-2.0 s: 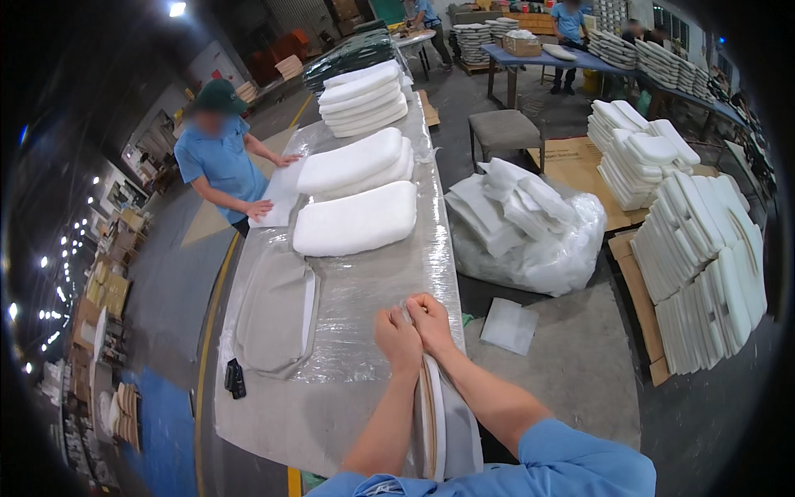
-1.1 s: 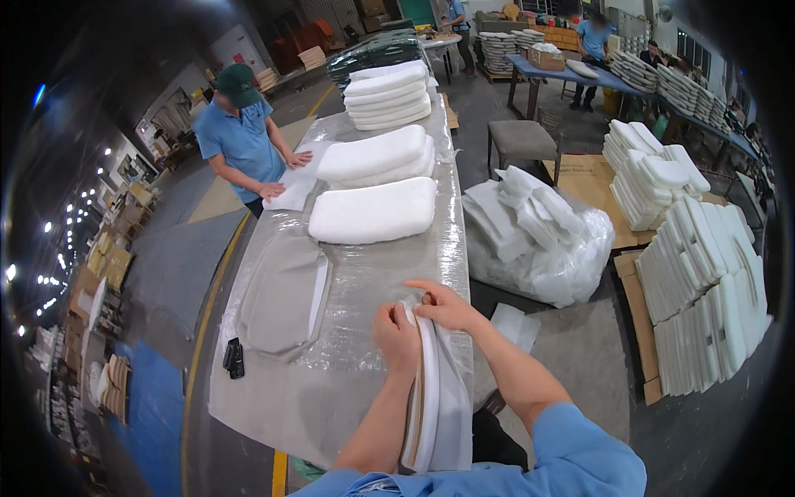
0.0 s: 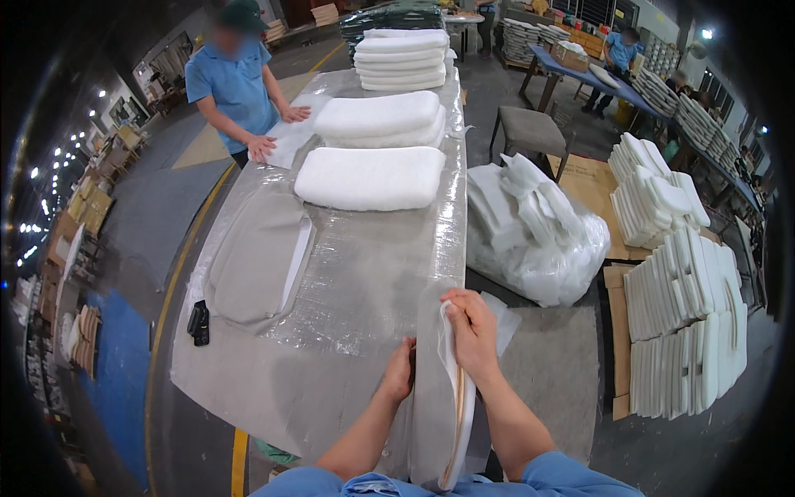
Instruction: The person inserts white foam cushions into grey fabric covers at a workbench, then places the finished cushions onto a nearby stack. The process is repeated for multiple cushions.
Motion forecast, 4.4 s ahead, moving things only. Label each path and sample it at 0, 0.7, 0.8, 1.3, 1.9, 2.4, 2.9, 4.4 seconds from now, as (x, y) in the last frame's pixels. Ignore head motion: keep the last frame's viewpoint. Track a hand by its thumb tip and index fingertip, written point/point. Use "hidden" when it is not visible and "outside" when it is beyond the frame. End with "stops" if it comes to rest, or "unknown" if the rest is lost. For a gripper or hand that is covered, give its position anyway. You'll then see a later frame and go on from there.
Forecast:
foam cushion in grey fabric cover: (447, 388) (426, 369) (425, 367) (419, 357) (422, 358) (426, 364) (419, 358) (400, 359)
left hand: (408, 336)/(425, 334) (398, 266)/(418, 284) (399, 262)/(419, 281) (385, 249)/(404, 248) (389, 237)/(409, 237) (404, 240)/(404, 234) (392, 237)/(396, 234) (274, 325)/(284, 331)
right hand: (449, 306)/(446, 302) (424, 319)/(420, 321) (417, 308)/(413, 308) (403, 220)/(379, 228) (425, 238)/(412, 230) (420, 225)/(406, 220) (415, 278)/(403, 263) (514, 358)/(482, 352)

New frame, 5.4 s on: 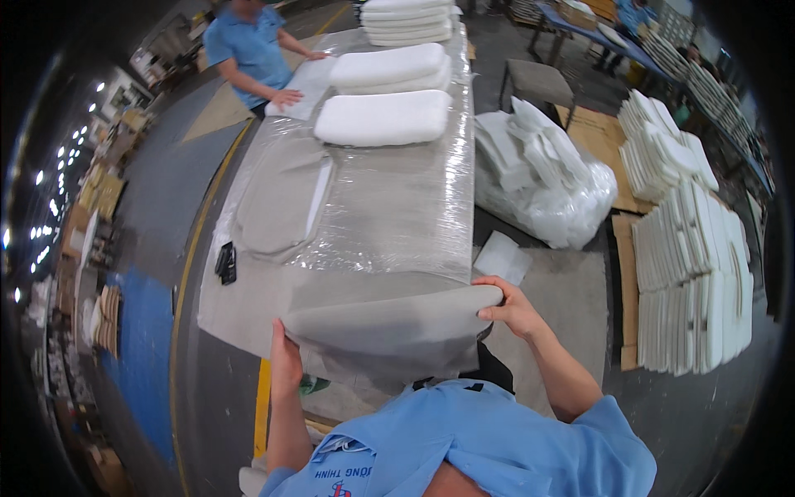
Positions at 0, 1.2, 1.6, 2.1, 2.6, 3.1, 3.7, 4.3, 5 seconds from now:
foam cushion in grey fabric cover: (388, 323) (382, 281) (442, 299) (432, 333) (446, 336) (469, 347) (472, 337) (459, 346) (451, 338)
left hand: (275, 320)/(295, 311) (356, 255)/(374, 258) (429, 261)/(439, 270) (439, 302)/(434, 308) (453, 292)/(441, 298) (454, 293)/(445, 302) (467, 286)/(454, 288) (406, 342)/(400, 351) (398, 344)/(398, 355)
right hand: (477, 315)/(472, 283) (425, 302)/(433, 268) (454, 285)/(451, 274) (456, 329)/(453, 322) (479, 305)/(466, 299) (472, 320)/(460, 315) (473, 315)/(460, 315) (468, 290)/(473, 285) (432, 286)/(442, 277)

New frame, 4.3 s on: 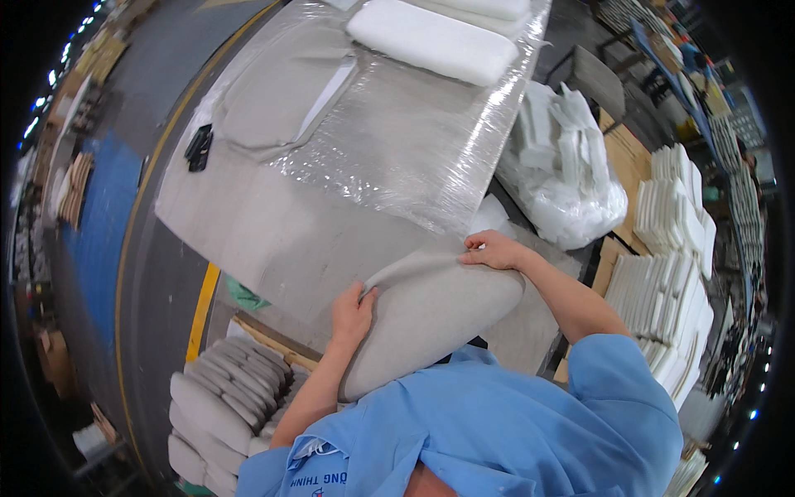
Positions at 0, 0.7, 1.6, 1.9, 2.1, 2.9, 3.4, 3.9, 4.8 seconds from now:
foam cushion in grey fabric cover: (429, 313) (422, 300) (419, 272) (402, 278) (396, 276) (372, 298) (385, 307) (375, 298) (379, 314)
left hand: (375, 290)/(365, 296) (366, 287)/(361, 297) (365, 277)/(358, 277) (366, 273)/(363, 273) (364, 273)/(363, 271) (373, 314)/(372, 301) (381, 358)/(362, 329) (365, 333)/(333, 319) (369, 354)/(334, 346)
right hand: (459, 259)/(465, 254) (422, 238)/(436, 232) (397, 244)/(405, 240) (386, 249)/(397, 242) (386, 252)/(377, 240) (422, 273)/(397, 268) (424, 270)/(405, 260) (416, 279)/(399, 251) (392, 309)/(387, 291)

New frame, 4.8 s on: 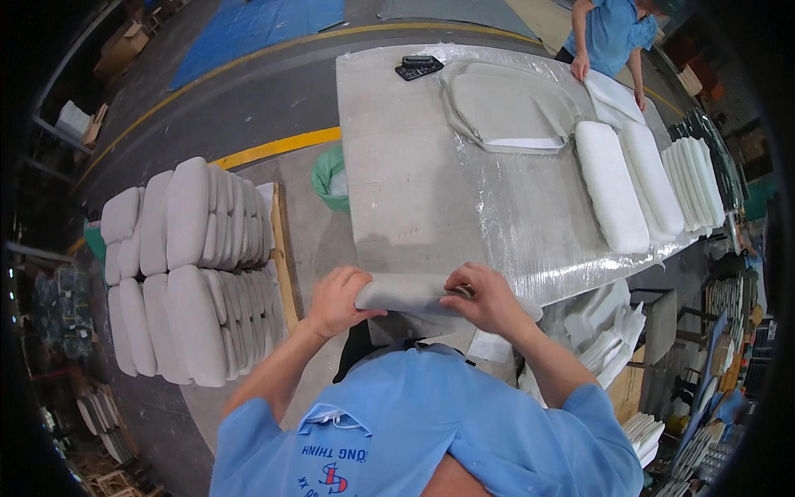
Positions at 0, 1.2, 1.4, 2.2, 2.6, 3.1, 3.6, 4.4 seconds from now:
foam cushion in grey fabric cover: (429, 296) (429, 292) (414, 279) (153, 230) (128, 246) (163, 236) (84, 227) (117, 260)
left hand: (382, 313)/(369, 280) (374, 275)/(370, 266) (340, 240)/(367, 249) (139, 304)/(152, 280) (147, 285)/(155, 272) (208, 302)/(217, 304) (247, 363)/(258, 367) (223, 335)/(232, 340)
right hand: (447, 301)/(453, 287) (501, 320)/(502, 278) (498, 300)/(507, 260) (242, 59)/(244, 46) (152, 258)/(156, 256) (178, 222)/(184, 223) (102, 200)/(104, 198) (183, 250)/(188, 249)

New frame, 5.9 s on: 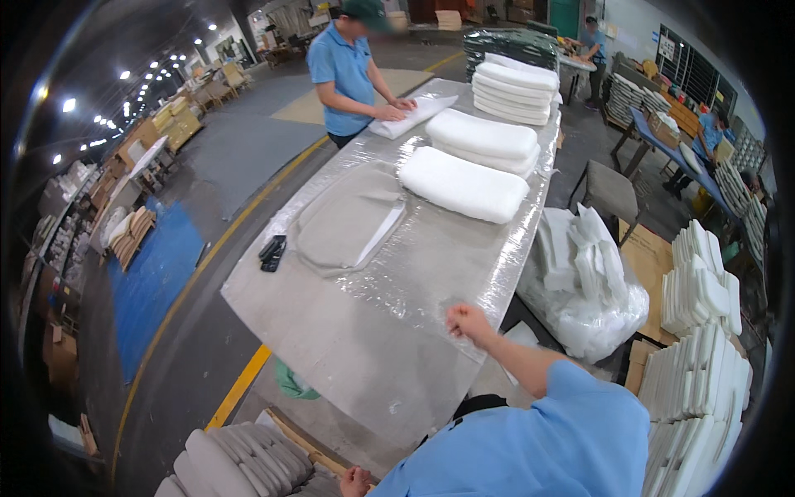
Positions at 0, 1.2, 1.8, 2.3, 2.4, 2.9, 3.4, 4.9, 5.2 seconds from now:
white foam cushion: (463, 184) (437, 128) (394, 350) (394, 380) (397, 383) (410, 377) (411, 386) (421, 379) (421, 379)
grey fabric cover: (350, 220) (350, 220) (350, 220) (350, 220) (350, 220) (350, 220) (354, 219) (399, 299) (399, 274)
left hand: (371, 460)/(367, 452) (363, 442)/(358, 438) (389, 413)/(366, 402) (372, 442)/(343, 430) (361, 453)/(327, 440) (403, 401)/(385, 376) (413, 405)/(400, 383) (365, 328)/(354, 311) (351, 324)/(345, 317)
right hand: (450, 310)/(448, 311) (442, 101)/(440, 81) (421, 326)/(366, 311) (450, 312)/(432, 296) (456, 325)/(440, 310) (432, 307)/(425, 300) (321, 269)/(326, 257) (419, 234)/(416, 235) (441, 224)/(435, 202)

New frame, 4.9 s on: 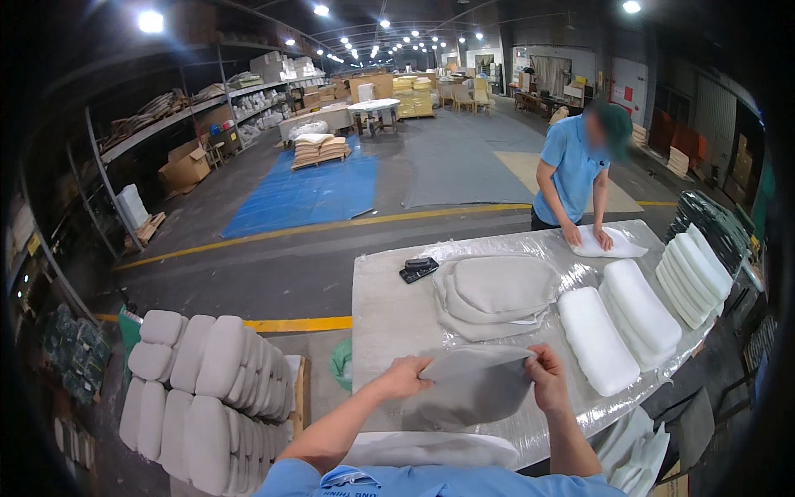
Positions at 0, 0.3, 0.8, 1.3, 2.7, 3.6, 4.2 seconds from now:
grey fabric cover: (472, 385) (490, 368) (443, 396) (445, 355) (535, 389) (469, 442) (436, 427)
left hand: (428, 384)/(434, 366) (422, 374)/(424, 366) (400, 378)/(406, 367) (393, 338)/(378, 316) (456, 400)/(464, 400) (398, 435)/(405, 422) (354, 452)/(363, 451)
right hand: (530, 357)/(527, 356) (551, 364)/(562, 343) (486, 378)/(475, 366) (489, 359)/(488, 351) (587, 392)/(593, 379) (448, 359)/(436, 363) (360, 416)/(360, 424)

